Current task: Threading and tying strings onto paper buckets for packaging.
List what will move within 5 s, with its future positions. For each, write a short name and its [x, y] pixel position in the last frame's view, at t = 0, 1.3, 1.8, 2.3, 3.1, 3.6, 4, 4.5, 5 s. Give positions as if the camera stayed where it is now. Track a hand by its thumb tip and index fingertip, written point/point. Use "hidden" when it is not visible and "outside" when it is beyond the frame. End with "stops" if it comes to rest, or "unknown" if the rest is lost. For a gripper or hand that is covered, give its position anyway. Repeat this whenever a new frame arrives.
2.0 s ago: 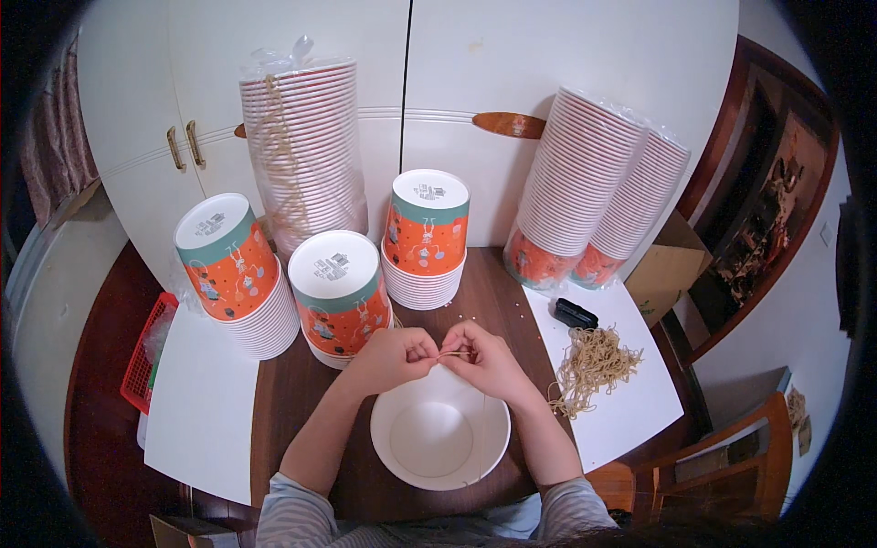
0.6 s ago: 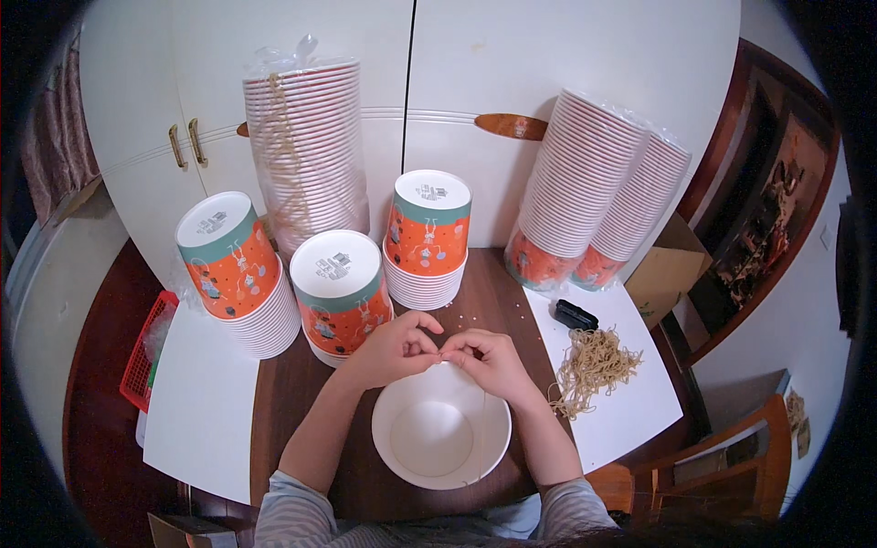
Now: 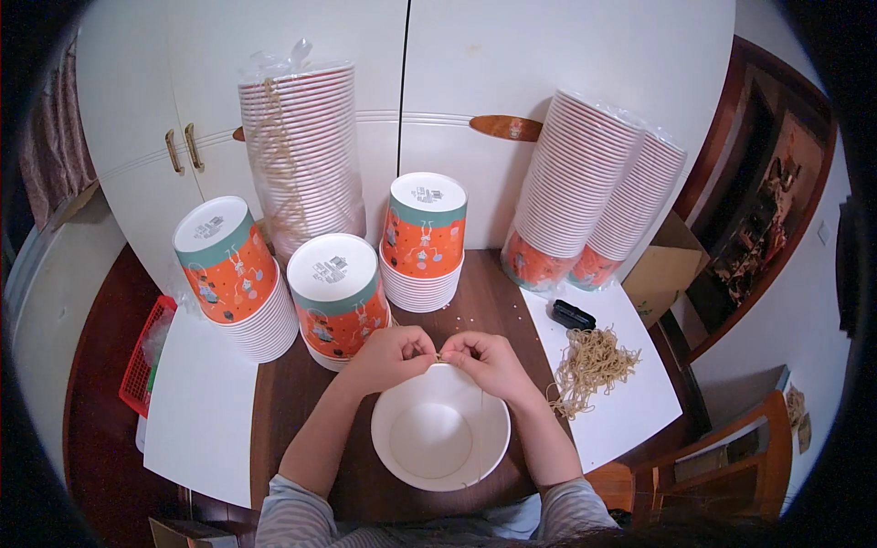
orange and teal paper bucket: [440, 429] [436, 430] [435, 428] [434, 427] [435, 428] [445, 419] [487, 416] [506, 384] [508, 383]
piece of tan twine: [440, 358] [439, 360] [438, 358] [438, 357] [435, 357] [442, 346] [448, 368] [458, 425] [455, 420]
left hand: [431, 362]/[429, 358] [432, 362]/[433, 364] [434, 355]/[435, 358] [433, 352]/[432, 351] [430, 344]/[425, 344] [417, 366]/[417, 347] [435, 395]/[436, 357] [445, 423]/[451, 416] [450, 438]/[455, 436]
right hand: [447, 355]/[444, 353] [447, 358]/[446, 355] [446, 362]/[446, 357] [443, 364]/[445, 358] [447, 366]/[443, 362] [463, 348]/[464, 344] [479, 360]/[480, 351] [468, 459]/[463, 449] [465, 458]/[462, 450]

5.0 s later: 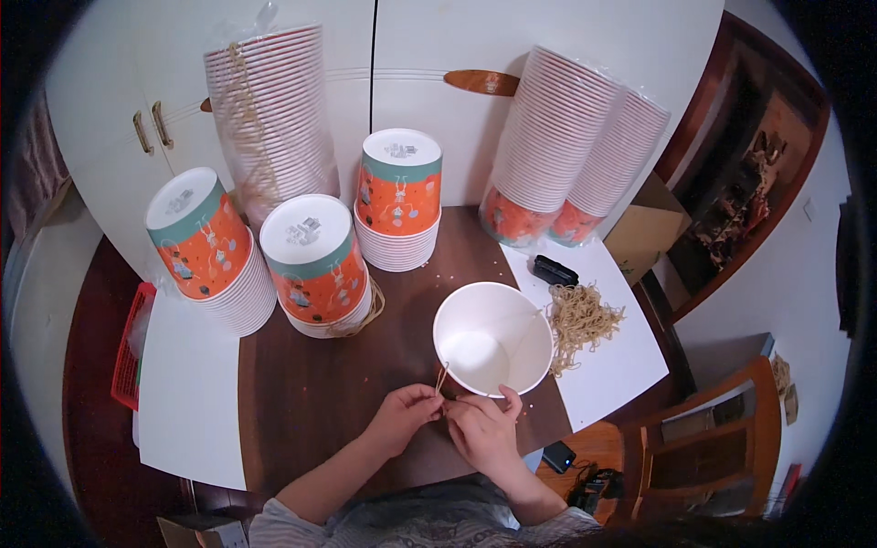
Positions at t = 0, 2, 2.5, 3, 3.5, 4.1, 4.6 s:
orange and teal paper bucket: [493, 341] [483, 351] stops
piece of tan twine: [441, 381] [467, 417] [452, 413] [452, 410] stops
left hand: [437, 401]/[442, 398] [446, 405]/[452, 402] [441, 408]/[439, 405] [452, 418]/[445, 410] [445, 415]/[441, 410] [445, 414]/[440, 410] [444, 402]/[441, 400]
right hand: [454, 420]/[450, 413] [490, 440]/[488, 431] [455, 436]/[455, 428] [454, 437]/[454, 429] [451, 436]/[454, 428] [452, 435]/[452, 425] [450, 445]/[448, 437]

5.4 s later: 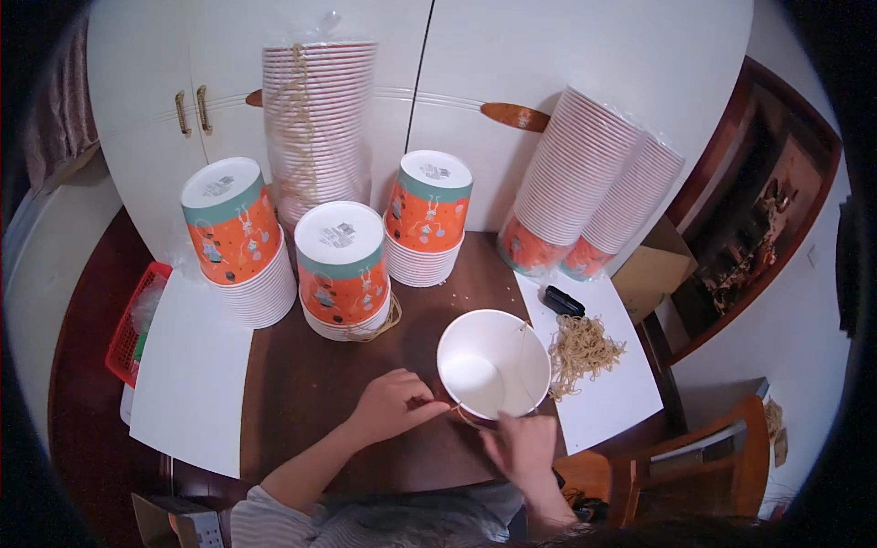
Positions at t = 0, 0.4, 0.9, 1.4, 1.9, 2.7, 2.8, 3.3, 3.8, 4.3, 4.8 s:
orange and teal paper bucket: [493, 367] [482, 374] [395, 319] [350, 216] [349, 235] [353, 256] stops
piece of tan twine: [473, 422] [489, 402] hidden hidden hidden [382, 324] stops
left hand: [442, 406]/[428, 404] [401, 353]/[396, 333] [318, 268]/[332, 276] [288, 251]/[291, 241] [297, 264]/[299, 253] [298, 266]/[306, 272] [300, 264]/[305, 262] [344, 302]/[302, 248] stops
right hand: [487, 436]/[495, 419] [529, 395]/[519, 382] [468, 261]/[458, 261] [402, 244]/[401, 231] [400, 266]/[401, 248] [393, 298]/[398, 270] [391, 299]/[397, 271] [390, 304]/[395, 276] [392, 300]/[397, 276] stops

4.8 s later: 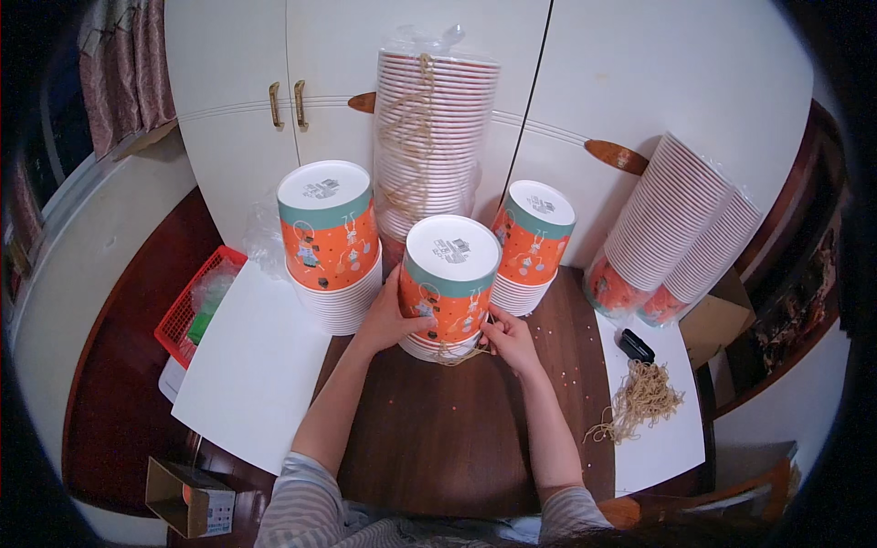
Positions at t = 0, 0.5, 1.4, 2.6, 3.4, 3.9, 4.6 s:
orange and teal paper bucket: [533, 233] [533, 233] [533, 233] [552, 235] [581, 348] [556, 326] [543, 328]
left hand: [432, 323]/[402, 264] [432, 324]/[401, 269] [429, 326]/[396, 270] [503, 362]/[507, 338] [527, 369]/[534, 362] [506, 356]/[508, 345] [517, 388]/[521, 372]
right hand: [483, 324]/[486, 303] [481, 327]/[485, 303] [478, 329]/[482, 305] [574, 229]/[576, 227] [606, 381]/[608, 382] [585, 354]/[589, 349] [526, 387]/[537, 379]

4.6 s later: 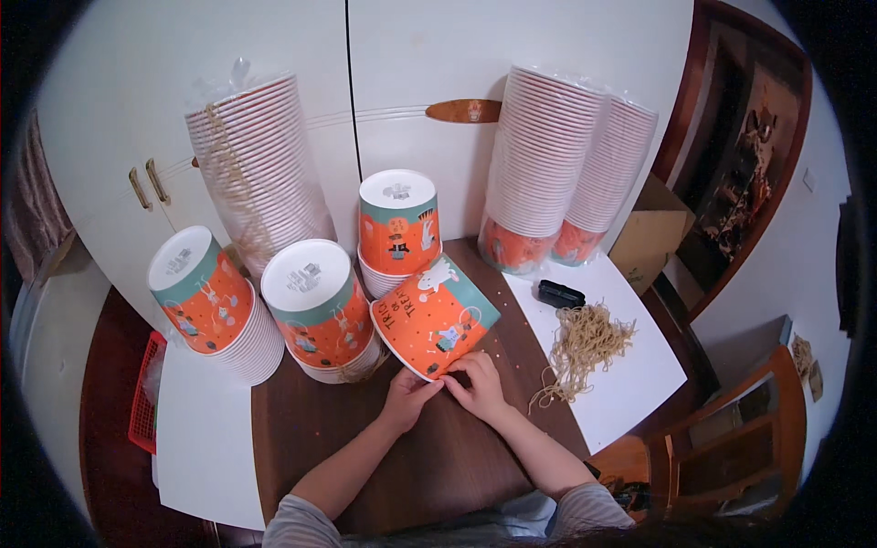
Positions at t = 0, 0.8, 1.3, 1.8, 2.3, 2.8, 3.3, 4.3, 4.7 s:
orange and teal paper bucket: [434, 316] [436, 324] [447, 330] [449, 322] [444, 321] [426, 322] stops
piece of tan twine: [543, 396] [543, 396] [543, 396] [543, 396] [534, 399] [522, 374] [511, 363] [480, 332] [478, 336]
left hand: [437, 382]/[436, 365] [437, 380]/[430, 381] [442, 389]/[443, 383] [476, 371]/[479, 367] [465, 368]/[465, 370] [453, 353]/[451, 350] [439, 343]/[438, 334] [442, 348]/[442, 337] [443, 350]/[443, 339]
right hand: [445, 378]/[452, 368] [482, 346]/[486, 346] [517, 323]/[517, 321] [538, 328]/[536, 326] [540, 400]/[537, 395] [526, 361]/[524, 360] [480, 321]/[478, 312] [462, 336]/[466, 329] [464, 338]/[471, 332]

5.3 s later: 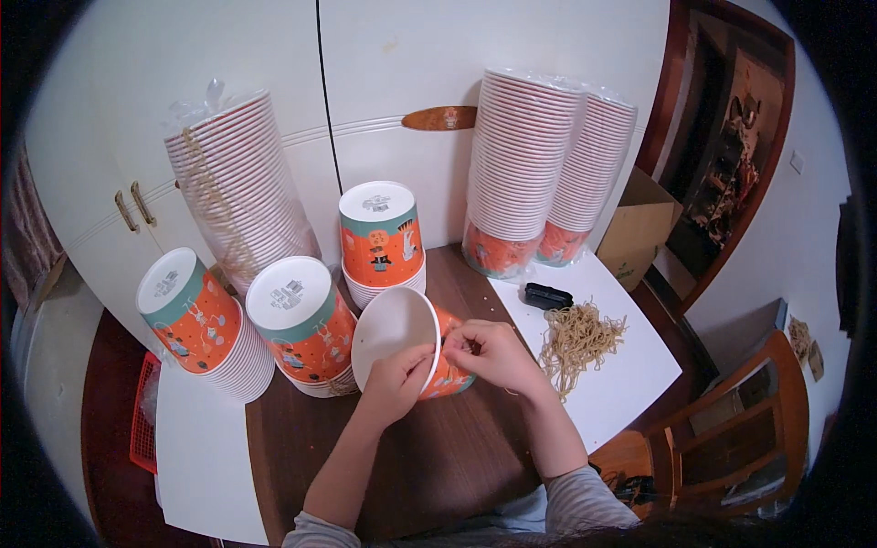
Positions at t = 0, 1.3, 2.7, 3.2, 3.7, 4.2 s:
orange and teal paper bucket: [410, 344] [419, 373] [416, 418] [417, 423] [393, 423] [386, 426]
piece of tan twine: [447, 348] [480, 351] [495, 403] [510, 401] [517, 395] [542, 369]
left hand: [425, 361]/[432, 348] [398, 350]/[402, 349] [395, 371]/[399, 375] [445, 333]/[449, 337] [451, 353]/[449, 350] [446, 363]/[445, 358]
right hand: [451, 354]/[452, 347] [503, 328]/[512, 284] [487, 382]/[494, 373] [457, 399]/[445, 366] [461, 392]/[440, 375] [631, 270]/[628, 260]

